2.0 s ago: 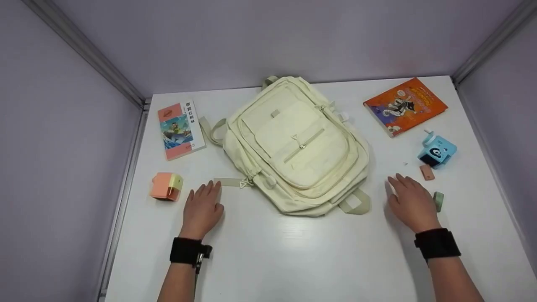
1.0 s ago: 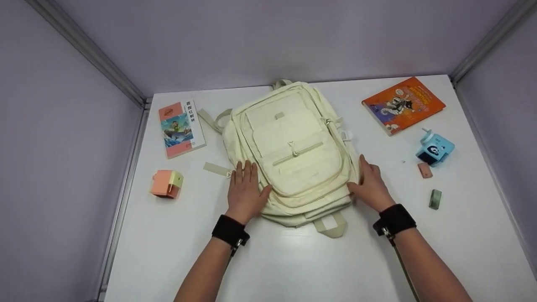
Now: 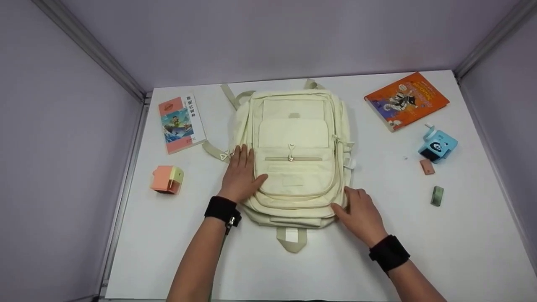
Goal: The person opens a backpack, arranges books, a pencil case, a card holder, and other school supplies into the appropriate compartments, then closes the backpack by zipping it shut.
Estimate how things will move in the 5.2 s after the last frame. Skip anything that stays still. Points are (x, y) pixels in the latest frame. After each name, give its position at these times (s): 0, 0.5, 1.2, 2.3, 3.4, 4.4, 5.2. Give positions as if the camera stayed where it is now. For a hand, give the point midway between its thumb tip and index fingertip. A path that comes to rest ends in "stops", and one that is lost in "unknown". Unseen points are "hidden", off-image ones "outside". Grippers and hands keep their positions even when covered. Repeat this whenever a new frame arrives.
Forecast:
cream backpack: (292, 157) (292, 157) (293, 157) (305, 155) stops
left hand: (259, 160) (276, 167) (253, 168) (244, 155) (242, 167) (243, 186) (243, 185)
right hand: (339, 195) (341, 192) (299, 167) (263, 162) unknown

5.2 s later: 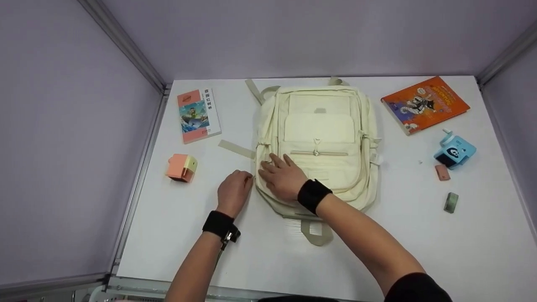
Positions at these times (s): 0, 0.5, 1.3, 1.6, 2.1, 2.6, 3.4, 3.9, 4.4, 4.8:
left hand: (254, 178) (254, 180) (260, 193) (259, 192) (259, 192) (260, 192) (275, 197) stops

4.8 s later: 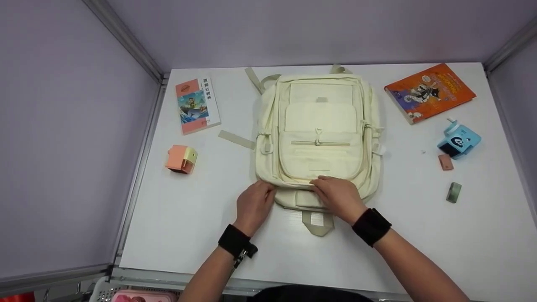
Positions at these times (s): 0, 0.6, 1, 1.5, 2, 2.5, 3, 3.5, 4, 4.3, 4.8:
left hand: (276, 190) (285, 191) (296, 191) (296, 191) (296, 188) (301, 188) (314, 191) (314, 190) (313, 191) (312, 191) (322, 193)
right hand: (311, 185) (311, 184) (308, 185) (321, 191) (330, 187) (329, 183) (326, 181) (327, 185) (348, 191) (348, 190) (345, 185)

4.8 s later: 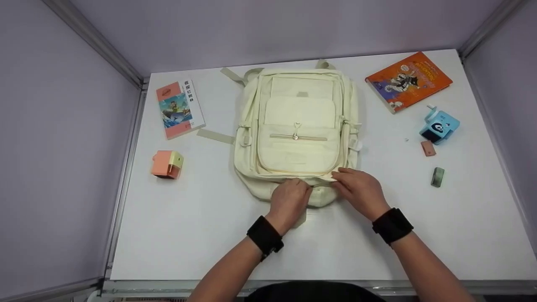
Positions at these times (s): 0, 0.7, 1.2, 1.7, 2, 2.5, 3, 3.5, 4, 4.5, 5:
left hand: (310, 187) (328, 189) (327, 189) (327, 190) (332, 191) (334, 192) (334, 192) (327, 184) (323, 180) stops
right hand: (332, 178) (327, 180) (339, 182) (339, 180) (339, 180) (341, 189) (337, 189) (340, 190) (344, 190) (353, 183) (357, 174)

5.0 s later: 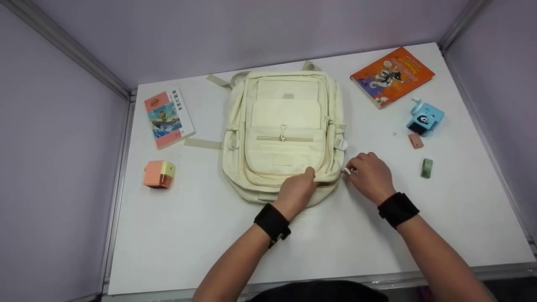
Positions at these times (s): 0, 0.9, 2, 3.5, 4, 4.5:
cream backpack: (284, 137) (284, 137) (284, 138) (272, 139) stops
left hand: (314, 179) (314, 179) (314, 178) (257, 176) (263, 178) (259, 171)
right hand: (348, 170) (349, 143) (325, 171) (327, 152) (367, 103) (366, 107)

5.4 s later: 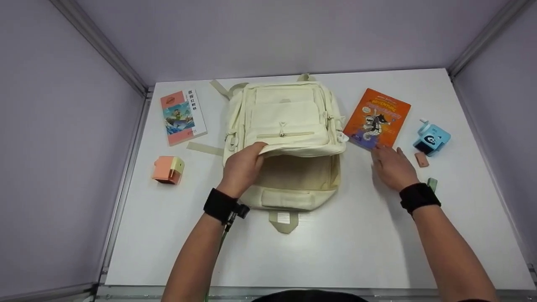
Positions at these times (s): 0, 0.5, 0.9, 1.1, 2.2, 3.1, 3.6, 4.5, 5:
orange hardcover book: (378, 121) (378, 121) (376, 127) (377, 134) (377, 162) (379, 161) (382, 157) (334, 190) (302, 165)
left hand: (266, 150) (266, 153) (267, 153) (267, 154) (269, 154) (270, 155) (268, 151) (274, 145) (278, 145)
right hand: (371, 152) (354, 136) (359, 146) (361, 155) (379, 177) (390, 181) (406, 166) (359, 189) (323, 159)

